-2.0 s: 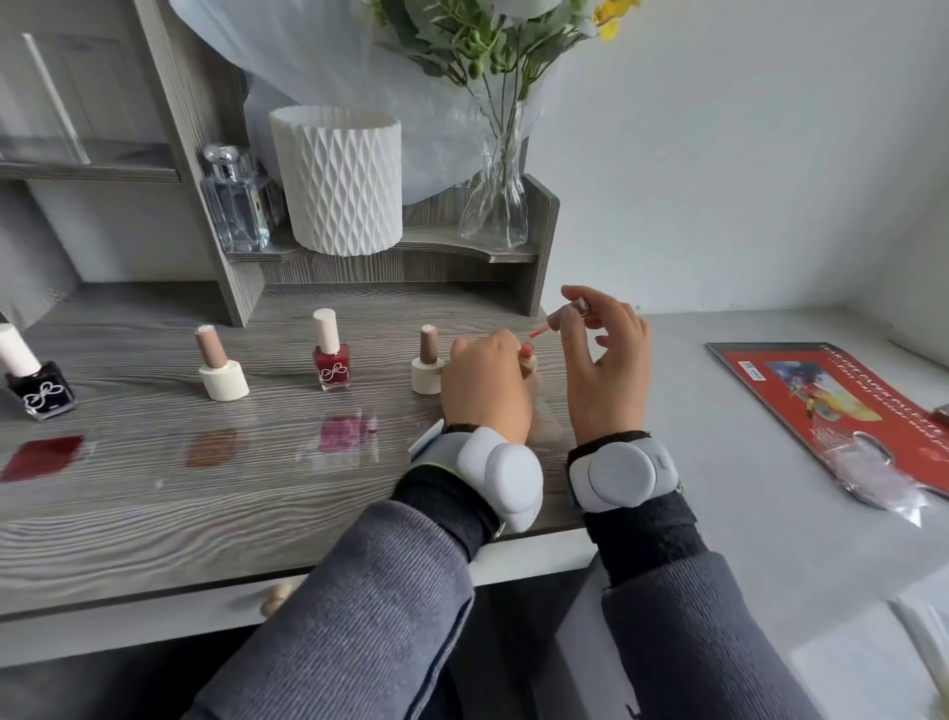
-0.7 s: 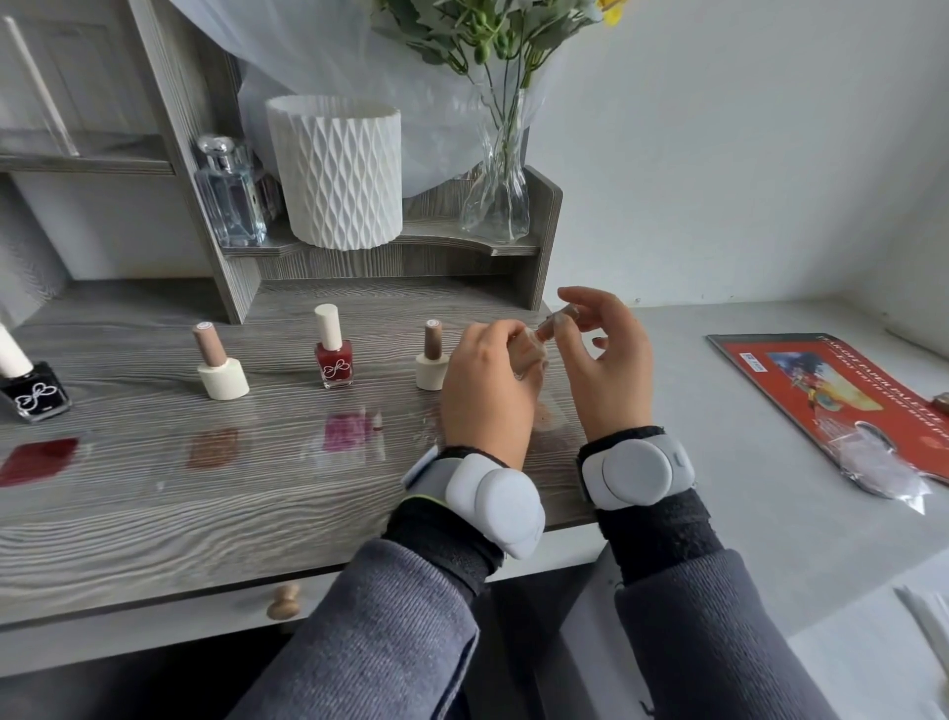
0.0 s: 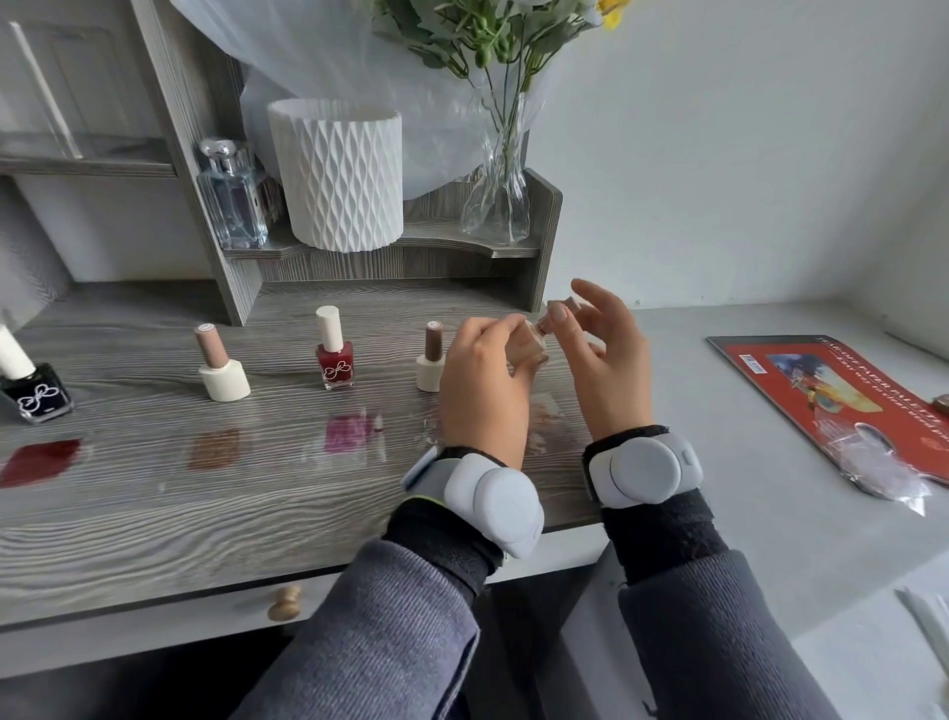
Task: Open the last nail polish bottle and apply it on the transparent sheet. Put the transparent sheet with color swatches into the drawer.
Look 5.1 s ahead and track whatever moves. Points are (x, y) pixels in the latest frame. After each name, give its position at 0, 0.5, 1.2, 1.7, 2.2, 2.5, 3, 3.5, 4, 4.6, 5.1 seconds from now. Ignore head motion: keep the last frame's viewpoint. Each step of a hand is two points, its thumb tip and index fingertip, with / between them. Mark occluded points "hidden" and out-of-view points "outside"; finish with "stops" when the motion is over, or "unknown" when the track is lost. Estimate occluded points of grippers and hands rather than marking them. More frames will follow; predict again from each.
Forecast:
cream nail polish bottle: (526, 344) (528, 343) (526, 343) (525, 344) (531, 348) (529, 344) (532, 349) (531, 357) (525, 364) stops
brown nail polish brush cap: (555, 319) (557, 324) (553, 322) (552, 318) (557, 330) (554, 318) (554, 331) (549, 333) (531, 337) stops
left hand: (534, 350)/(519, 311) (542, 353)/(527, 315) (539, 353)/(522, 315) (539, 350)/(517, 315) (540, 353)/(530, 317) (539, 351)/(522, 316) (541, 354)/(528, 320) (545, 358)/(528, 340) (539, 375)/(514, 336) (489, 360)/(499, 334) (460, 404)/(451, 413)
right hand: (552, 308)/(565, 289) (564, 302)/(576, 317) (562, 307)/(563, 311) (574, 317)/(554, 287) (559, 303)/(581, 317) (580, 319)/(563, 280) (558, 313)/(564, 314) (556, 321)/(550, 311) (541, 334)/(518, 316) (558, 317)/(561, 288) (522, 365)/(502, 354)

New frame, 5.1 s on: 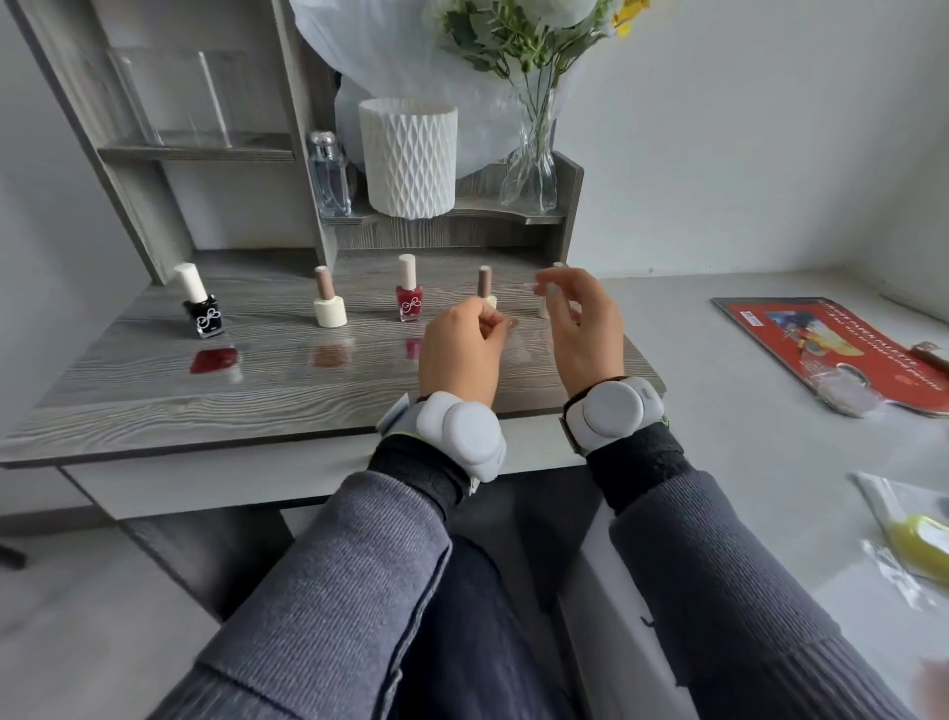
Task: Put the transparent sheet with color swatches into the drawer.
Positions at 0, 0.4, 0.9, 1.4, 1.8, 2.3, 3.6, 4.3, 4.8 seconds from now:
white drawer with wooden knob: (356, 463) (356, 463) (356, 463) (369, 484) (373, 512) (388, 550) (382, 649) stops
clear sheet with dark red swatch: (214, 361) (214, 361) (214, 361) (214, 361) (214, 361) (214, 361) (214, 361) (214, 361) (208, 407)
left hand: (508, 315)/(501, 323) (422, 350)/(421, 392) (350, 444)/(363, 440) (341, 457)/(339, 434) (337, 491)/(338, 470) (336, 525)/(339, 500) (151, 423)/(159, 436) (190, 417)/(178, 387) (133, 462)/(159, 455)
right hand: (553, 287)/(538, 281) (468, 357)/(452, 378) (358, 482)/(364, 463) (368, 487)/(376, 488) (367, 496)/(375, 507) (359, 548)/(352, 515) (234, 431)/(228, 443) (210, 404)/(214, 376) (241, 425)/(272, 457)

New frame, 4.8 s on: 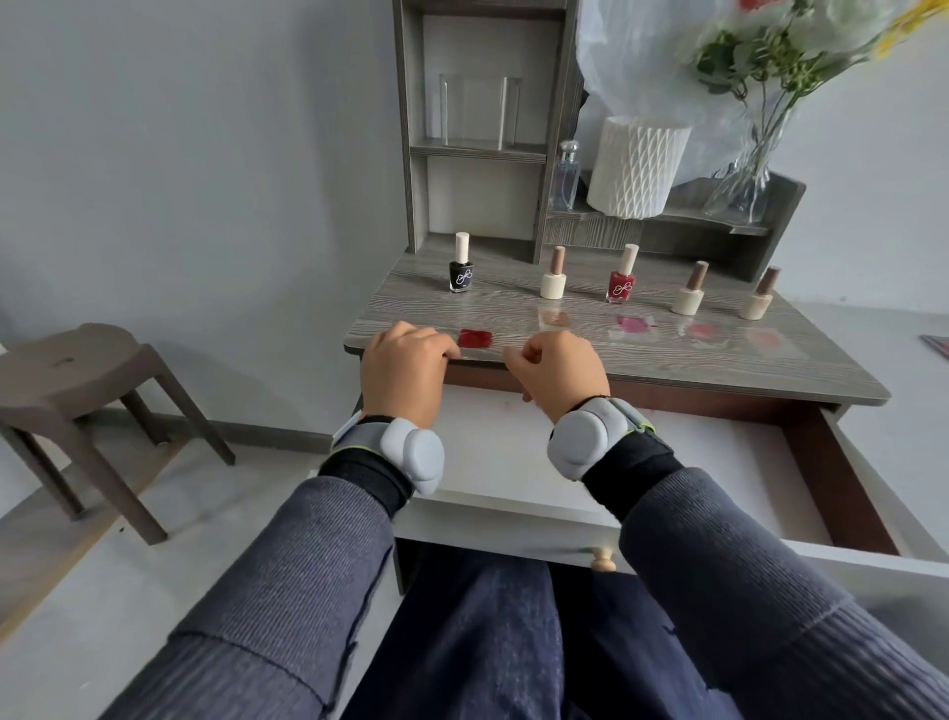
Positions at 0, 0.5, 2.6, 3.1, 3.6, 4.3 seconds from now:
clear sheet with dark red swatch: (474, 338) (475, 361) (461, 457) stops
left hand: (434, 364)/(453, 361) (428, 382)/(447, 386) unknown
right hand: (516, 349)/(530, 380) (488, 379)/(493, 389) (498, 427)/(506, 435) (540, 361)/(541, 380) (579, 335)/(584, 308) (581, 346)/(579, 332)

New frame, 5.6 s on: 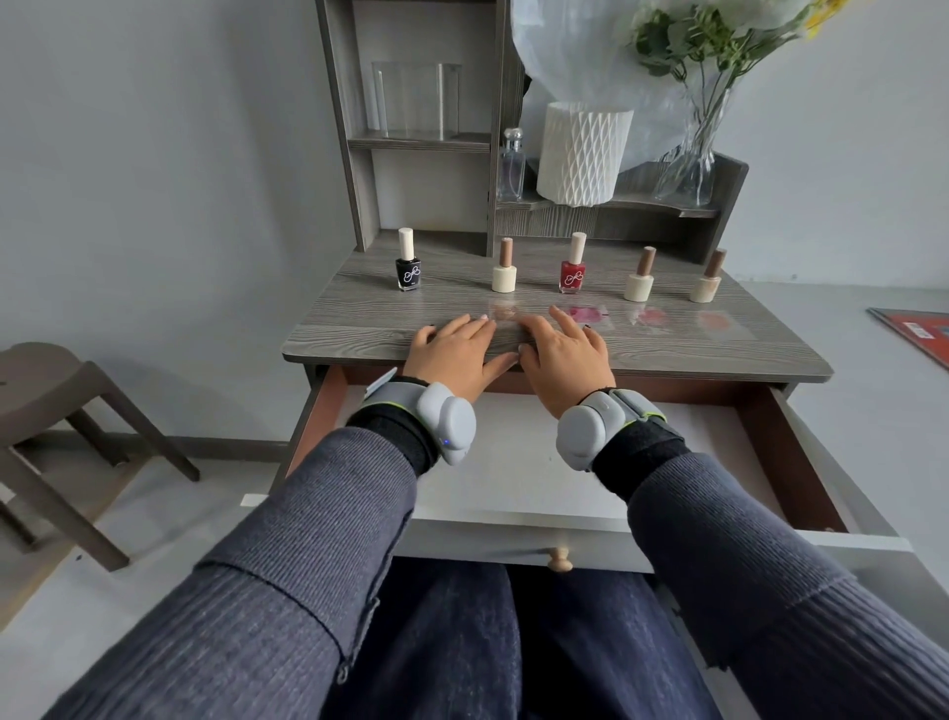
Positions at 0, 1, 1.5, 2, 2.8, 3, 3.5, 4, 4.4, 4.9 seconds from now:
clear sheet with brown swatch: (504, 315) (500, 354) (491, 379) (488, 388) (483, 428) (482, 428) (480, 428) (484, 425) (484, 425) hidden
left hand: (512, 350)/(493, 317) (462, 367)/(473, 368) (466, 386)/(476, 386) (457, 360)/(456, 409) (449, 428)/(442, 433) (451, 427)/(438, 431) (466, 405)/(440, 416) (491, 420)/(464, 432) (539, 332)/(526, 365) (577, 333)/(568, 309)
right hand: (529, 337)/(524, 314) (527, 358)/(525, 392) (508, 388)/(506, 391) (501, 420)/(500, 422) (493, 447)/(496, 445) (494, 445)/(502, 449) (503, 430)/(514, 444) (504, 392)/(514, 410) (569, 313)/(568, 327) (598, 324)/(605, 311)

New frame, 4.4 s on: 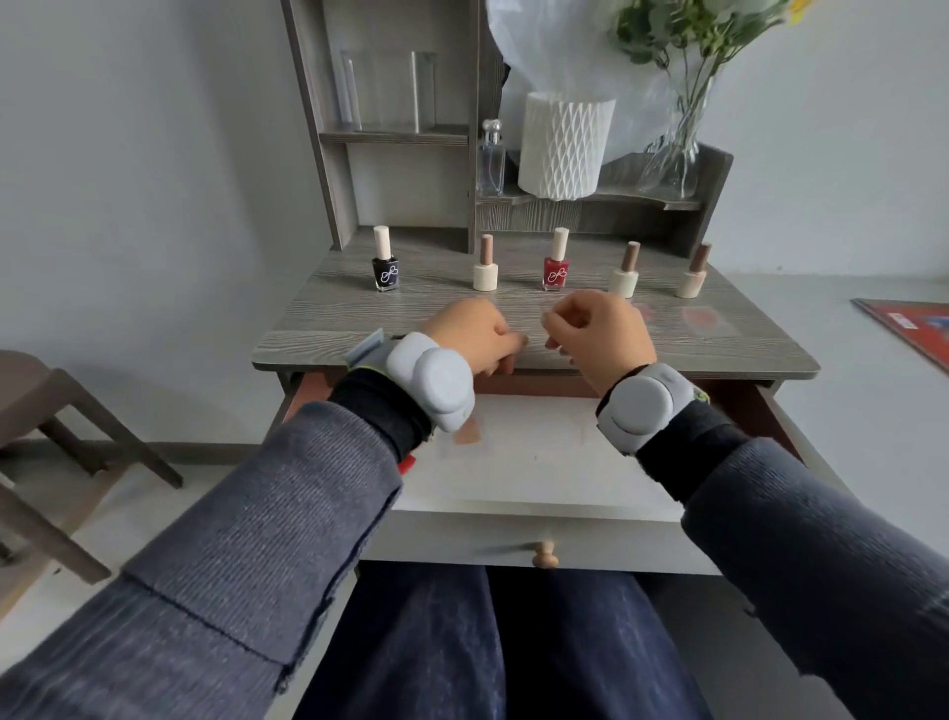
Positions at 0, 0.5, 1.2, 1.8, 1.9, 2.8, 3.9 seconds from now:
clear sheet with magenta swatch: (566, 315) (566, 315) (568, 330) (566, 360) (565, 359) (542, 407) (533, 429)
left hand: (519, 336)/(506, 370) (560, 335)/(551, 310) (564, 367)/(540, 351) (530, 379)/(536, 378) (528, 379)/(535, 376) (527, 427)/(519, 444) (523, 432)/(502, 447)
right hand: (550, 315)/(549, 330) (581, 325)/(588, 311) (605, 329)/(620, 356) (583, 375)/(581, 390) (583, 383)/(581, 392) (563, 422)/(563, 430) (559, 426)/(570, 439)

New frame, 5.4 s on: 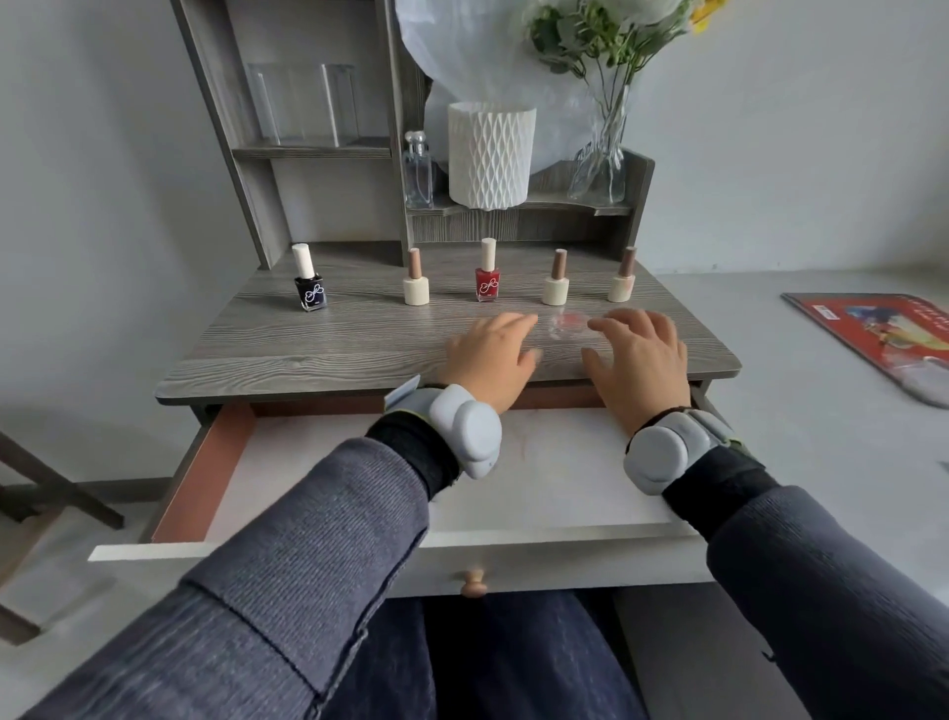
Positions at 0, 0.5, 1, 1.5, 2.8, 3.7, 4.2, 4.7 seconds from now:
clear sheet with coral pink swatch: (568, 324) (568, 324) (567, 341) (570, 364) (547, 429) (545, 450) (548, 456) hidden
left hand: (535, 343)/(533, 312) (579, 368)/(560, 331) (563, 384)/(557, 356) (540, 394)/(555, 382) (529, 439)/(523, 460) (508, 450)/(491, 459) (541, 451)/(519, 453) (634, 366)/(627, 367)
right hand: (589, 347)/(594, 320) (583, 349)/(590, 329) (595, 358)/(590, 354) (603, 366)/(606, 407) (568, 436)/(566, 438) (585, 448)/(593, 454) (594, 439)/(618, 458) (650, 346)/(655, 378)

